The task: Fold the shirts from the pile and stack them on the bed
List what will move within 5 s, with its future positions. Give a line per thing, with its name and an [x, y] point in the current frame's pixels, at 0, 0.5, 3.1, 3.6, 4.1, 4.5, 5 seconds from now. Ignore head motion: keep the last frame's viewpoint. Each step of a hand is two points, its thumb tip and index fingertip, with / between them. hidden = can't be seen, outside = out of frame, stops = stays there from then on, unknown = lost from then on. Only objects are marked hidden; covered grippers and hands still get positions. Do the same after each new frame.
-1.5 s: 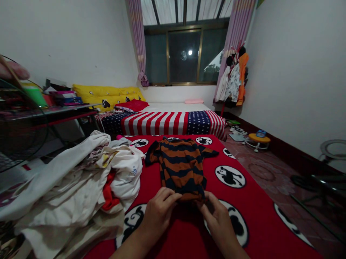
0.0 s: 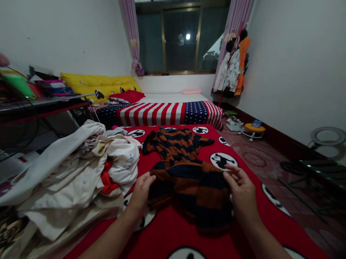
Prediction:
brown and navy striped shirt: [185, 175] [176, 177] hidden [183, 183] [182, 176] [186, 176] [187, 185]
left hand: [159, 176]/[163, 175] [131, 183]/[133, 174] unknown

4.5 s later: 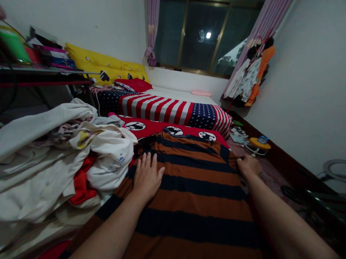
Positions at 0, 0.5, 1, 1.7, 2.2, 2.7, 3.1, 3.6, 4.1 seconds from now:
brown and navy striped shirt: [184, 189] [184, 202] [183, 207] [177, 192] [180, 193] [177, 194] [178, 195] [174, 199] [178, 196]
left hand: [161, 168]/[155, 155] [164, 168]/[157, 156] [164, 166]/[153, 155] [163, 167]/[156, 157] [163, 141]/[159, 139] [149, 129]/[144, 127] [160, 144]/[153, 132] [133, 172]/[138, 166] [163, 161]/[163, 162]
right hand: [240, 159]/[239, 158] [240, 174]/[245, 181] [258, 224]/[267, 232] [181, 170]/[185, 159] stops

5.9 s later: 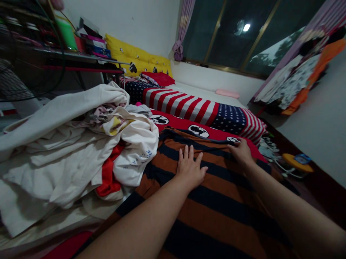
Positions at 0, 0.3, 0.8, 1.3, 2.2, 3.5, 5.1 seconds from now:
brown and navy striped shirt: [208, 191] [207, 190] [204, 191] [208, 193] [201, 221] [189, 209] [218, 218]
left hand: [207, 168]/[202, 153] [207, 168]/[202, 155] [205, 167]/[193, 147] [207, 167]/[194, 150] [187, 191]/[186, 167] outside outside
right hand: [226, 146]/[231, 139] [210, 142]/[208, 140] [192, 134]/[192, 127] [222, 162]/[225, 152] [225, 205]/[226, 184] [162, 140]/[163, 130] [210, 153]/[214, 147]

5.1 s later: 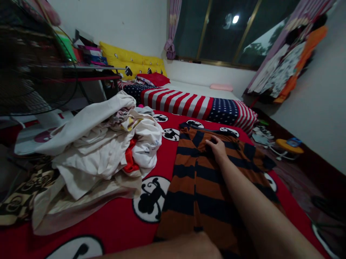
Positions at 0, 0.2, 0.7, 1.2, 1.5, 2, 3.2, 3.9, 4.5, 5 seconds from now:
brown and navy striped shirt: [212, 183] [212, 182] [215, 181] [213, 180] [216, 180] [213, 174] [213, 168] [214, 171] [216, 172] [214, 173]
left hand: [228, 258]/outside [197, 174]/[203, 162] [204, 180]/[198, 160] [200, 192]/[199, 193] [208, 195]/[210, 192] [203, 180]/[195, 162] stops
right hand: [205, 140]/[208, 136] [204, 140]/[209, 136] [208, 140]/[211, 130] [206, 143]/[209, 133] [213, 145]/[213, 139] [194, 126]/[193, 125] [194, 125]/[194, 123] [206, 134]/[208, 136] [211, 137]/[214, 138] unknown

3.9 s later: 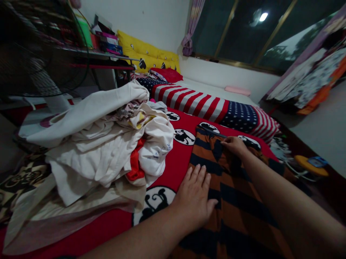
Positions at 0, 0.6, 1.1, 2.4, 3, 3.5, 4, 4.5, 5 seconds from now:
brown and navy striped shirt: [231, 189] [233, 190] [235, 195] outside [235, 216] [234, 204] [215, 196] [222, 214] [225, 251]
left hand: [220, 200]/[211, 174] [219, 200]/[211, 174] [219, 200]/[211, 174] [246, 235]/[246, 227] outside outside outside outside outside
right hand: [223, 142]/[224, 144] [229, 146]/[231, 147] unknown

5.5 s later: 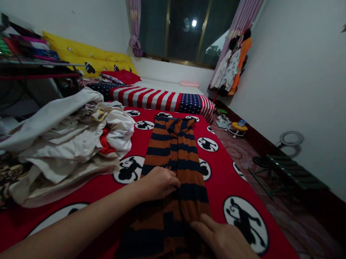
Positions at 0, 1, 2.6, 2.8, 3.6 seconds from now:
brown and navy striped shirt: [174, 169] [172, 169] hidden [172, 161] [173, 142]
left hand: [173, 188]/[178, 190] [134, 188]/[149, 185] unknown
right hand: [207, 257]/[190, 234] [215, 215]/[202, 206] unknown

